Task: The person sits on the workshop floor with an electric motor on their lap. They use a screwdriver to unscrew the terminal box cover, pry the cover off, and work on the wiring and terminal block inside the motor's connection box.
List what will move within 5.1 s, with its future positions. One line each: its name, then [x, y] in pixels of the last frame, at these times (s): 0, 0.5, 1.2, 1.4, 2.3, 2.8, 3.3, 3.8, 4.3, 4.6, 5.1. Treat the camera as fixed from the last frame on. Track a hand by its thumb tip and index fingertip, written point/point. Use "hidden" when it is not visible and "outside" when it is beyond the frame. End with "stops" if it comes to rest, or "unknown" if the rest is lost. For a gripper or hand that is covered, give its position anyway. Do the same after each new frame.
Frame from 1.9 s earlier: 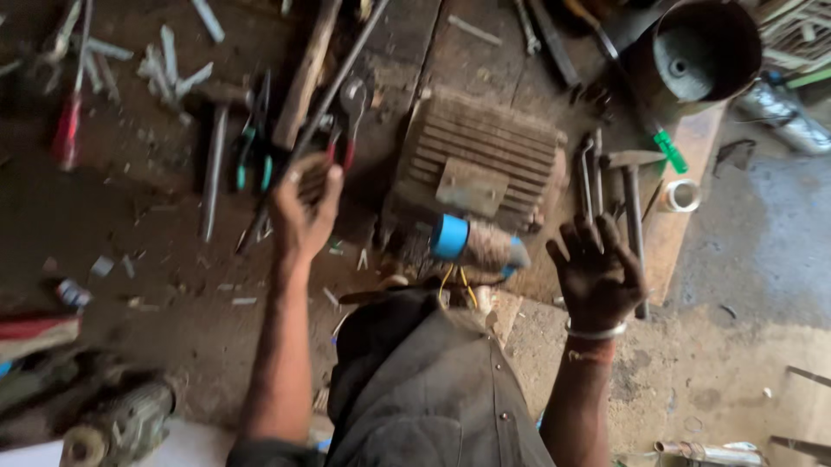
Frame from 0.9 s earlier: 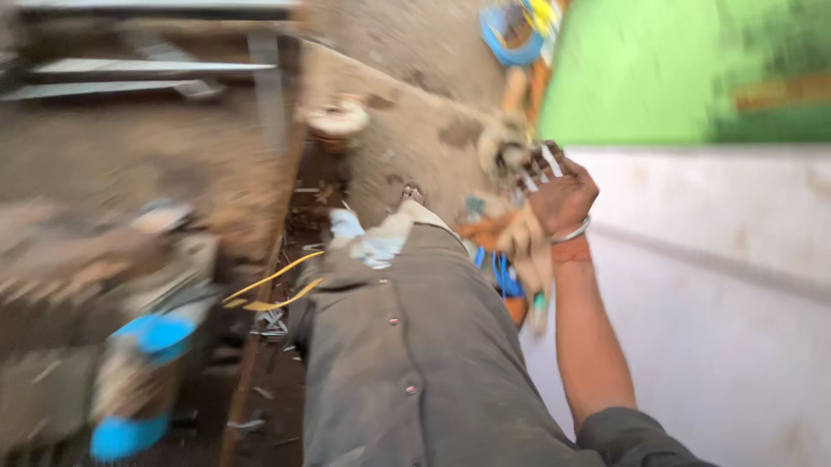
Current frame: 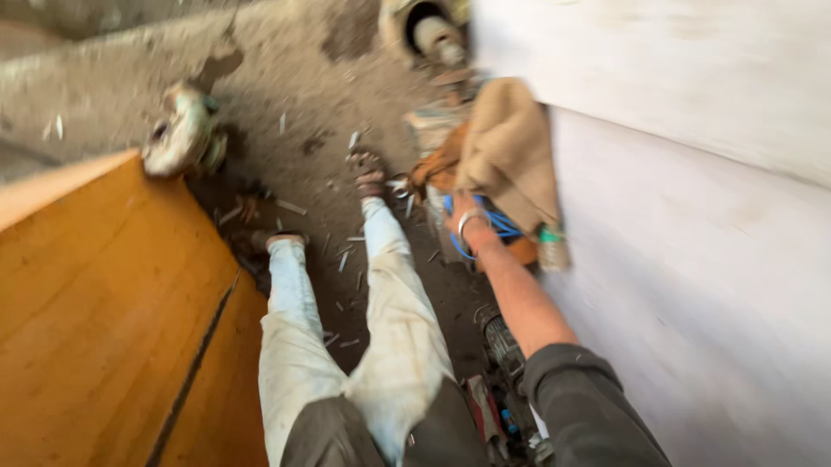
orange cloth rag: [439, 165] [444, 159] [333, 335] [157, 448] outside outside stops
left hand: [274, 364]/[257, 352] [291, 372]/[271, 364] [305, 446]/[304, 359] outside/[165, 452] outside unknown
right hand: [441, 205]/[451, 171] [469, 138]/[479, 139] outside/[318, 458] outside outside outside outside unknown

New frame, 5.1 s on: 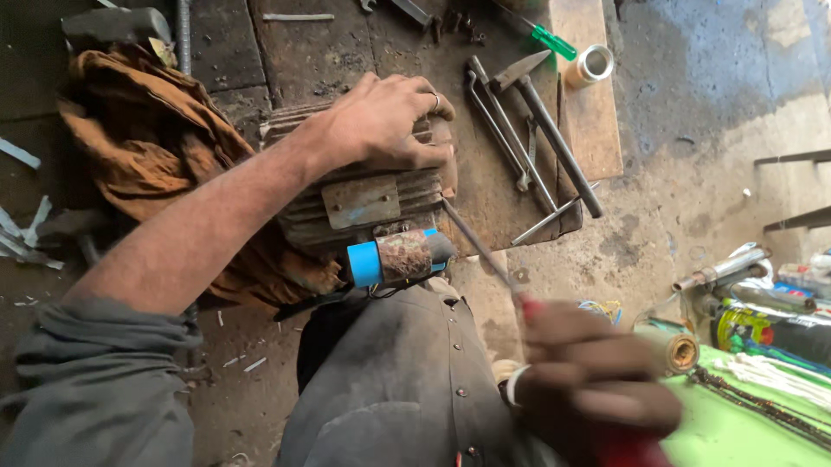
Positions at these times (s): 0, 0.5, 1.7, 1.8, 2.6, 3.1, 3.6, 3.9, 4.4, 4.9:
red-handled screwdriver: [532, 311] [474, 345] [512, 328] [560, 311] [530, 334] [478, 334] [585, 292] [525, 306] [579, 193] [455, 218]
round motor end cover: [445, 158] [445, 158] [445, 158] [445, 158] [445, 158] [445, 158] [445, 158] [445, 158] [445, 158] [457, 178]
left hand: [445, 159]/[445, 114] [441, 159]/[447, 122] [446, 180]/[449, 133] [446, 177]/[451, 132] [443, 174]/[451, 138] [445, 175]/[457, 142] [440, 175]/[453, 143] [438, 178]/[452, 148] [436, 182]/[452, 150] [442, 187]/[455, 155]
right hand: [529, 445]/[517, 416] outside/[460, 458] outside/[570, 448] outside/[587, 442] outside/[560, 454] outside/[504, 459] [780, 424]/[694, 372] [652, 436]/[610, 394] [689, 277]/[689, 235] [470, 210]/[466, 203]

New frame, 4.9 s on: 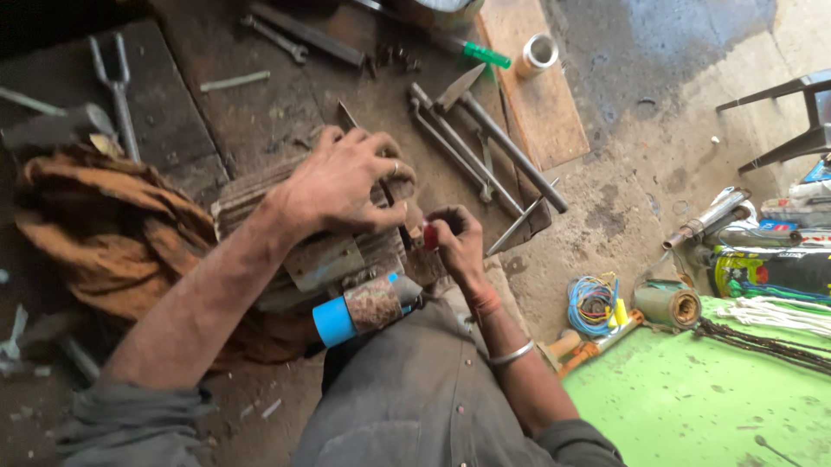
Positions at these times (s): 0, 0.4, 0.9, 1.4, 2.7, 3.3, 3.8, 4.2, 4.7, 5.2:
red-handled screwdriver: [427, 233] [408, 195] stops
round motor end cover: [408, 210] [404, 204] [428, 191] [519, 125] outside outside stops
left hand: [400, 216]/[407, 181] [400, 217]/[407, 181] [407, 188]/[389, 93] [494, 224]/[511, 40] [389, 17]/outside outside [266, 264]/[188, 265] [291, 307]/[188, 443] [198, 342]/[156, 339] [253, 303]/[237, 274]
right hand: [438, 223]/[434, 217] [420, 257]/[395, 148] [450, 247]/[430, 133] [491, 223]/[499, 124] [459, 199]/[458, 178] [470, 166]/[472, 144] [304, 234]/[294, 178] [262, 324]/[210, 240] [386, 49]/[364, 42] [382, 50]/[376, 48]

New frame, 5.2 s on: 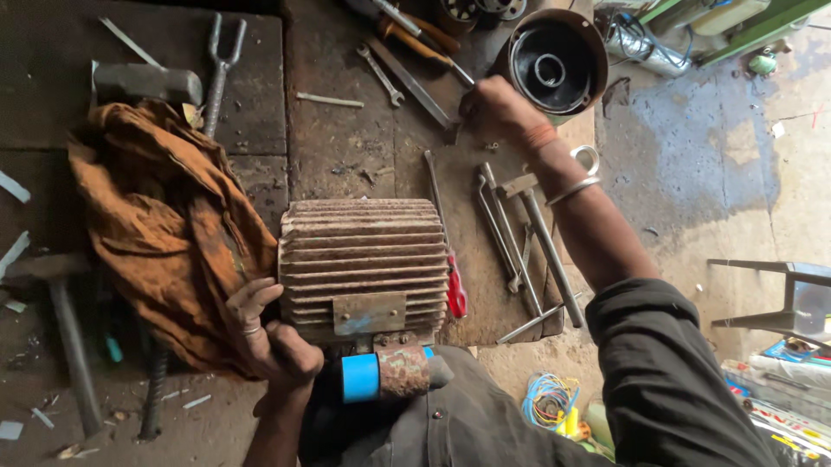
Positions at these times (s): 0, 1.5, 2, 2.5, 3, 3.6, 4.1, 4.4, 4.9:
small rusty bolt: hidden [458, 135] [458, 135] [458, 135] [551, 75] hidden hidden hidden hidden
small bunch of bolts: [467, 117] [579, 73] [578, 73] hidden hidden hidden hidden hidden hidden
right hand: [470, 120]/[464, 116] [586, 66]/[586, 60] [581, 73]/[586, 59] [499, 103]/[497, 96] [547, 78]/[551, 69] [491, 146]/[485, 134] [500, 132]/[500, 127] [549, 84]/[552, 69] [519, 115]/[512, 97]

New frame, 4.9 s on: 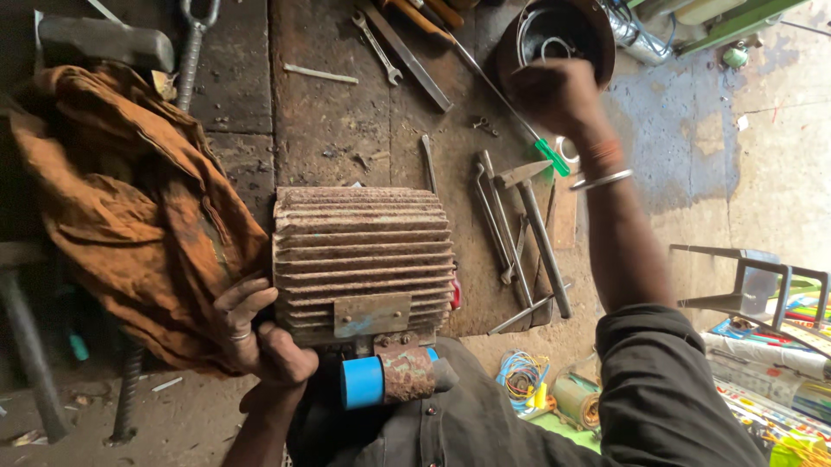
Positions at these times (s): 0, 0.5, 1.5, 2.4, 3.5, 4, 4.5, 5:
left hand: [272, 321]/[271, 288] [270, 321]/[270, 287] [268, 321]/[268, 288] [268, 320]/[269, 289] [266, 316]/[268, 285] [271, 316]/[267, 285] [272, 317]/[265, 286] [347, 395]/[347, 318]
right hand: [521, 102]/[515, 81] [497, 124]/[487, 112] [488, 126]/[483, 120] [549, 56]/[547, 47] [510, 120]/[515, 99] [576, 62]/[578, 58] [483, 148]/[484, 137] [566, 75]/[565, 69]

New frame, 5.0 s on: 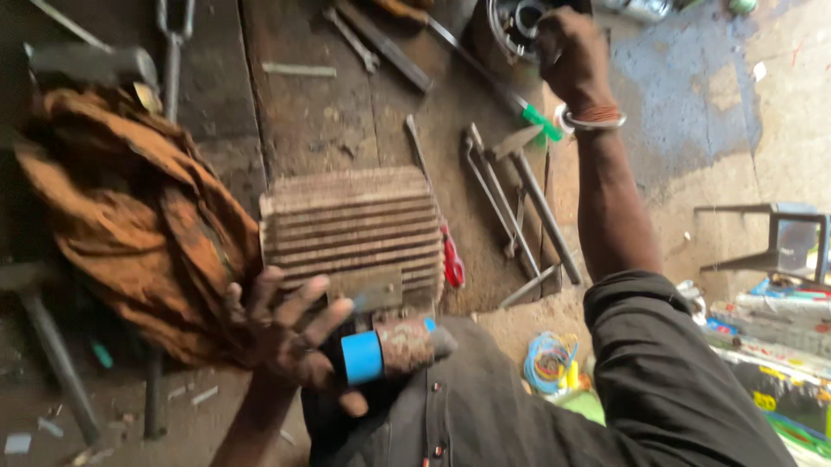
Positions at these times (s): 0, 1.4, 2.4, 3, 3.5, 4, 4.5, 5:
red-handled screwdriver: [444, 227] [444, 227] [586, 368] [464, 367] [429, 405] hidden hidden hidden
left hand: [352, 372]/[344, 298] [430, 342]/[409, 306] [444, 365]/[388, 289] [441, 371]/[395, 291] [444, 363]/[370, 280] [443, 360]/[378, 281] [447, 362]/[371, 281] [432, 363]/[413, 317]
right hand: [544, 36]/[543, 30] [466, 271]/[479, 251] [745, 437]/[724, 414] [648, 403]/[642, 383] [572, 396]/[655, 415] outside outside outside

